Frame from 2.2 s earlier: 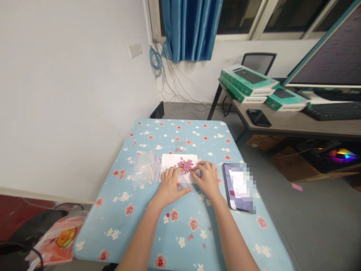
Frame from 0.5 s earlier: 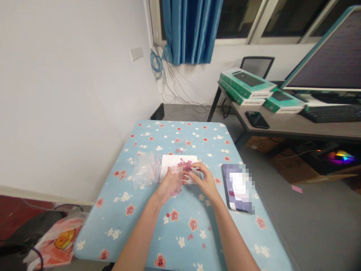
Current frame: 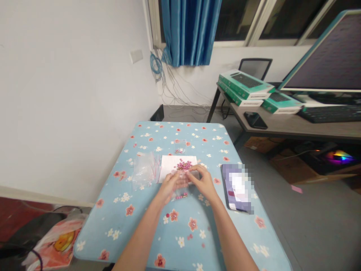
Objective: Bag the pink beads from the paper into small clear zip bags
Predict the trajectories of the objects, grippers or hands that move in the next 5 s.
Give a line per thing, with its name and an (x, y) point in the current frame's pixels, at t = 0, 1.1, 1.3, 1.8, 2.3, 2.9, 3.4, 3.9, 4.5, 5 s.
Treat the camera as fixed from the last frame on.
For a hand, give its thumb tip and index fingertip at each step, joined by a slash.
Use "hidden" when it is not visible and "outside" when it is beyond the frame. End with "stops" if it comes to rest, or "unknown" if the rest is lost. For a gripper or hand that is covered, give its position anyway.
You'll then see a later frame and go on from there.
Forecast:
small clear zip bag: (180, 186) (180, 188) (180, 188) (182, 184) (181, 188) (183, 186) (179, 175) (188, 148) (192, 148) (192, 148)
left hand: (181, 170)/(185, 173) (186, 176)/(184, 176) (185, 175)/(183, 175) (181, 172)/(182, 176) (185, 176)/(185, 180) (179, 171)/(187, 176) (170, 167)/(177, 166) (180, 171)/(180, 169) (182, 172)/(181, 170) (183, 175)/(183, 172)
right hand: (188, 172)/(188, 173) (186, 176)/(186, 178) (186, 175)/(187, 178) (190, 174)/(192, 178) (188, 177)/(191, 180) (190, 177)/(194, 181) (186, 179)/(188, 181) (193, 148)/(195, 148) (199, 145)/(201, 143) (203, 164)/(202, 164)

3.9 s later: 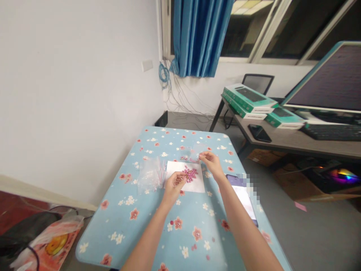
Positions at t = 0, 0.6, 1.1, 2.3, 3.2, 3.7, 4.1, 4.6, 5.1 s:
small clear zip bag: hidden hidden hidden (155, 175) (175, 181) (178, 182) stops
left hand: (186, 178)/(186, 175) (188, 179)/(187, 177) (189, 182)/(189, 179) (158, 185)/(155, 170) (180, 187)/(178, 173) (184, 190)/(181, 174) stops
right hand: (199, 156)/(200, 156) (205, 153)/(206, 151) (209, 172)/(208, 172) (201, 173)/(199, 173) (187, 183)/(186, 181) (189, 180)/(187, 180) (187, 181)/(185, 181) (186, 182)/(184, 181) (192, 184)/(193, 184)

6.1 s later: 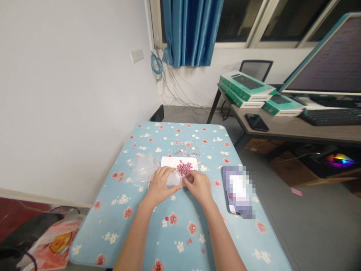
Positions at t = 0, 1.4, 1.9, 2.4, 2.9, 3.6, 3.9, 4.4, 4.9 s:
right hand: (187, 178)/(187, 179) (191, 176)/(191, 174) (190, 176)/(189, 175) (190, 175)/(189, 176) (184, 178)/(183, 178) (191, 171)/(190, 169) (190, 171)/(188, 169) (190, 170)/(187, 170) (185, 174)/(183, 173)

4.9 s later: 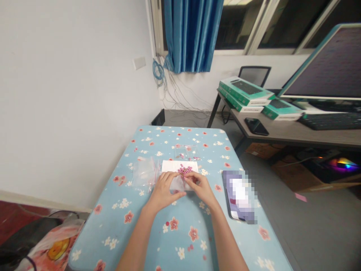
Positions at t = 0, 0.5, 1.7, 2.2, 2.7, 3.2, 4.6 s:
right hand: (185, 178)/(184, 177) (188, 177)/(186, 175) (192, 176)/(191, 176) (184, 182)/(182, 181) (188, 176)/(188, 172) stops

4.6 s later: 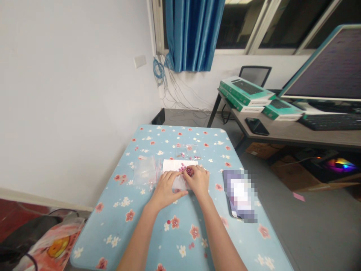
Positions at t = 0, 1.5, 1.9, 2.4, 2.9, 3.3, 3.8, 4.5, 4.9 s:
small clear zip bag: (178, 183) (178, 182) (178, 181) (180, 188) (181, 185) (181, 184) (182, 190) (183, 191) (186, 190)
left hand: (187, 193)/(183, 175) (186, 190)/(181, 172) (186, 187)/(179, 172) (177, 172)/(182, 176) (177, 174)/(176, 179) (178, 175)/(177, 180) (183, 179)/(185, 178) (183, 179)/(185, 186) (180, 176)/(186, 179)
right hand: (186, 170)/(187, 170) (184, 179)/(181, 176) (187, 176)/(185, 174) (188, 175)/(190, 178) (188, 177)/(192, 180) (186, 178)/(190, 182) (185, 179)/(187, 183) (187, 179)/(189, 185) (190, 178)/(193, 183)

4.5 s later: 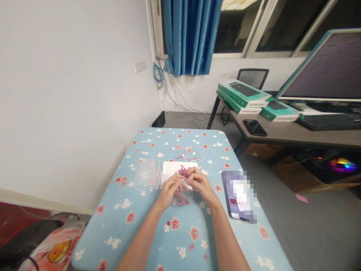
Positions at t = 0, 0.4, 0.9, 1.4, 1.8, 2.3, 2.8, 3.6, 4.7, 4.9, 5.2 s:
small clear zip bag: (182, 192) (185, 191) (179, 172) (185, 152) (188, 154) stops
small clear zip bag: hidden hidden hidden hidden hidden hidden hidden (149, 168) (177, 181) stops
left hand: (182, 180)/(185, 187) (179, 178)/(185, 180) (169, 173)/(174, 178) (184, 181)/(183, 184) (184, 183)/(184, 185) (186, 185)/(185, 187) (154, 167)/(151, 161) (154, 171)/(150, 157) (183, 187)/(180, 174) (185, 188)/(181, 172) (186, 189)/(182, 173)
right hand: (186, 180)/(188, 186) (189, 179)/(192, 184) (185, 176)/(188, 178) (190, 153)/(191, 155) (191, 155)/(198, 148) (198, 170)/(198, 169) (196, 170)/(195, 169) (195, 170)/(195, 169) (191, 181)/(191, 180) (191, 180)/(190, 180) (188, 179)/(187, 179)

